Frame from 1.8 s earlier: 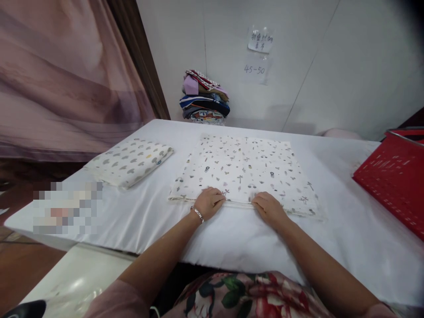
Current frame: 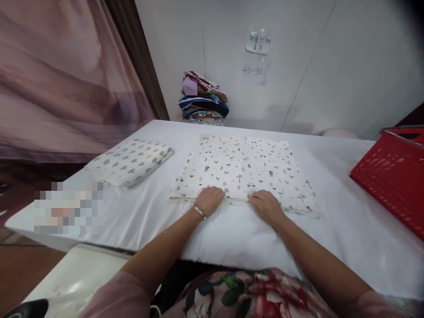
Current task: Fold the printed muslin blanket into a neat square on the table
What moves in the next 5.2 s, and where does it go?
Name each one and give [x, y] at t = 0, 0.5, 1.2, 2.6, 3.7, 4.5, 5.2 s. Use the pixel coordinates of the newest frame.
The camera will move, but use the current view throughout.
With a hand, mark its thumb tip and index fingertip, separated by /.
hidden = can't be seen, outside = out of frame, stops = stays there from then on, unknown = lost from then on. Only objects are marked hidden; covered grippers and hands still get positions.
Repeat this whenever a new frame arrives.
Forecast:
left hand: [222, 196]/[222, 198] [221, 199]/[225, 200] [226, 197]/[228, 199] [223, 205]/[230, 198] [173, 198]/[174, 192] stops
right hand: [254, 200]/[249, 201] [252, 203]/[249, 204] [252, 202]/[249, 202] [248, 207]/[237, 201] [236, 207]/[229, 203] stops

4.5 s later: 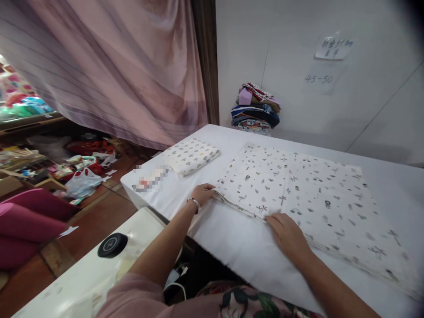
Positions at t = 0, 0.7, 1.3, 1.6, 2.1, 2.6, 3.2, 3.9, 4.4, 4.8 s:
left hand: [214, 192]/[216, 190] [213, 192]/[215, 189] [211, 193]/[213, 186] [209, 194]/[213, 189] [220, 197]/[223, 198] [228, 199]/[229, 202] [227, 201]/[231, 202] [237, 204]/[238, 206] [236, 208]/[239, 208] [246, 213]/[249, 208]

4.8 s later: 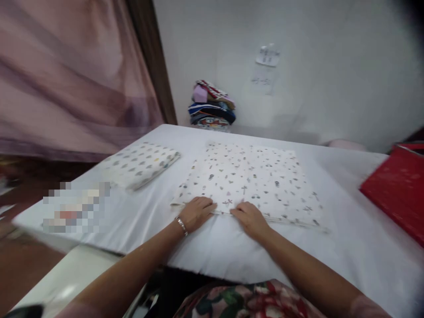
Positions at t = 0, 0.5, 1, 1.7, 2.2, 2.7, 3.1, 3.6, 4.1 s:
white printed muslin blanket: [250, 180] [250, 180] [250, 180] [241, 177] [247, 184] [247, 184] [247, 184] [245, 180] [230, 175]
left hand: [213, 213]/[216, 207] [228, 210]/[231, 208] [225, 211]/[231, 210] [225, 213]/[227, 214] [226, 220]/[227, 217] [187, 211]/[190, 205] [175, 210]/[174, 208] [169, 209]/[170, 206] [168, 212]/[171, 205]
right hand: [238, 214]/[230, 213] [239, 212]/[234, 207] [326, 225]/[320, 218] [317, 212]/[322, 221] unknown

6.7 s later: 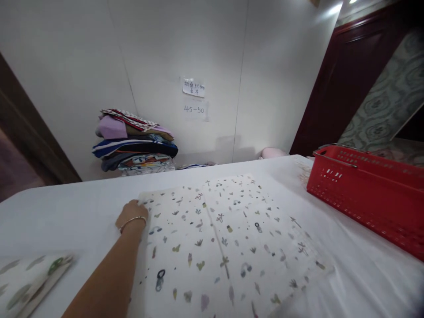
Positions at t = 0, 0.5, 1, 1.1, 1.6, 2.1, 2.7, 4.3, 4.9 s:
left hand: [143, 204]/[138, 201] [132, 231]/[116, 230] [126, 272]/[112, 256] [127, 272]/[112, 256] [125, 276]/[115, 258] [126, 276]/[114, 260] [125, 277]/[114, 261] outside outside

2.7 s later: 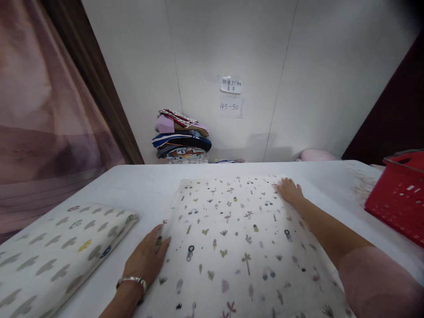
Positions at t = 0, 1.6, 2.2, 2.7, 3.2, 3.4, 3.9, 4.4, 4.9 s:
left hand: [167, 240]/[161, 226] outside/[127, 303] outside/[132, 299] outside/[116, 317] outside outside outside outside outside
right hand: [277, 186]/[281, 182] [297, 304]/[280, 268] outside outside outside outside outside outside outside

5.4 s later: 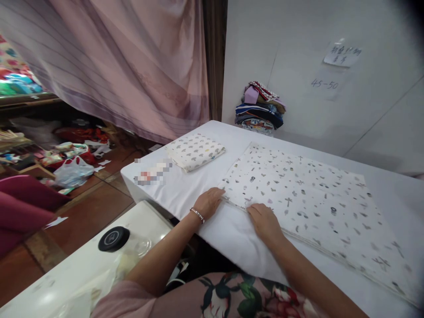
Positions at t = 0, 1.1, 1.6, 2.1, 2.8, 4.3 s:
white printed muslin blanket: [301, 195] [301, 195] [301, 195] [301, 187] [308, 187] [329, 214]
left hand: [220, 200]/[225, 194] [222, 183]/[217, 181] [229, 182]/[224, 177] [329, 261]/[336, 239] [381, 280]/[383, 262] unknown
right hand: [252, 213]/[247, 211] [381, 226]/[387, 224] [386, 247]/[391, 251] [400, 256]/[408, 265] [402, 262]/[404, 264] outside

